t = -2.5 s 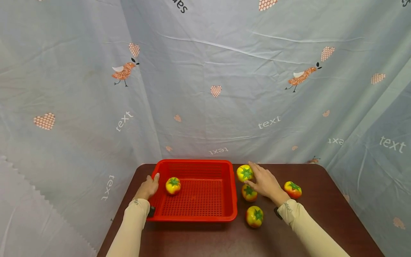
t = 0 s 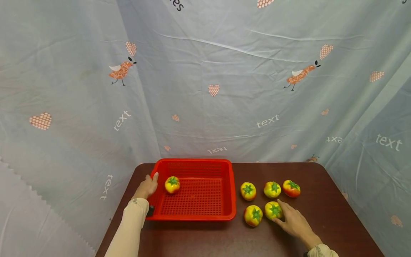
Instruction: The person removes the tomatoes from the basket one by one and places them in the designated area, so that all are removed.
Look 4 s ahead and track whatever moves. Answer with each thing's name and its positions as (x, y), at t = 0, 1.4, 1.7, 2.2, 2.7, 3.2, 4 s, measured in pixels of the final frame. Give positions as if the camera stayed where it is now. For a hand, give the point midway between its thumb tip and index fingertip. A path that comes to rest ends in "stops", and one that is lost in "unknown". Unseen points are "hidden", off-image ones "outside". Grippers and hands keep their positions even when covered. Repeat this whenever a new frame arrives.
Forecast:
right hand: (265, 208) (267, 209) (266, 209) (266, 209) (267, 205) (265, 199) (257, 188)

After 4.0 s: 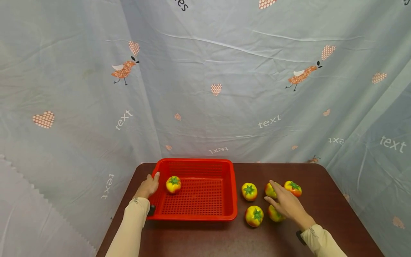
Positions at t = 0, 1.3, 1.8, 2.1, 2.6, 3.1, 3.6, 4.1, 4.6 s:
right hand: (258, 188) (239, 178) (234, 175) (231, 175) (226, 173) (218, 168) (210, 166) (203, 164) (195, 164)

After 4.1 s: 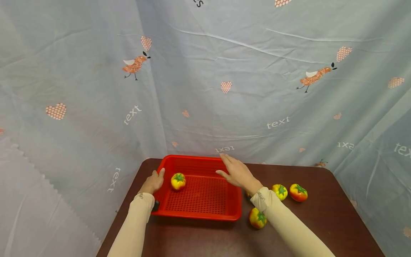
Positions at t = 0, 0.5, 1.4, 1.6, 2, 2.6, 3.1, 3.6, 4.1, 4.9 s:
yellow-red tomato with green top: (178, 181) (178, 181) (178, 181) (178, 181) (178, 181) (178, 181) (178, 179) (177, 180) (179, 176) (195, 163)
right hand: (209, 162) (201, 162) (182, 167) (181, 168) (177, 173) (170, 179) (171, 178) (170, 178) (173, 174) (187, 162)

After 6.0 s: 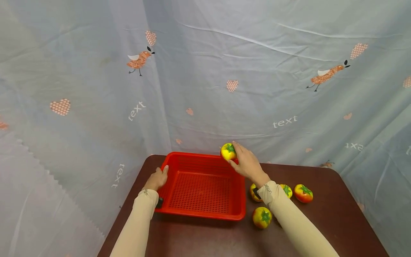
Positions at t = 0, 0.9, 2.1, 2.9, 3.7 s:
yellow-red tomato with green top: (229, 152) (256, 159) (303, 194) (305, 207) (315, 218)
right hand: (221, 152) (249, 159) (297, 193) (297, 206) (307, 216)

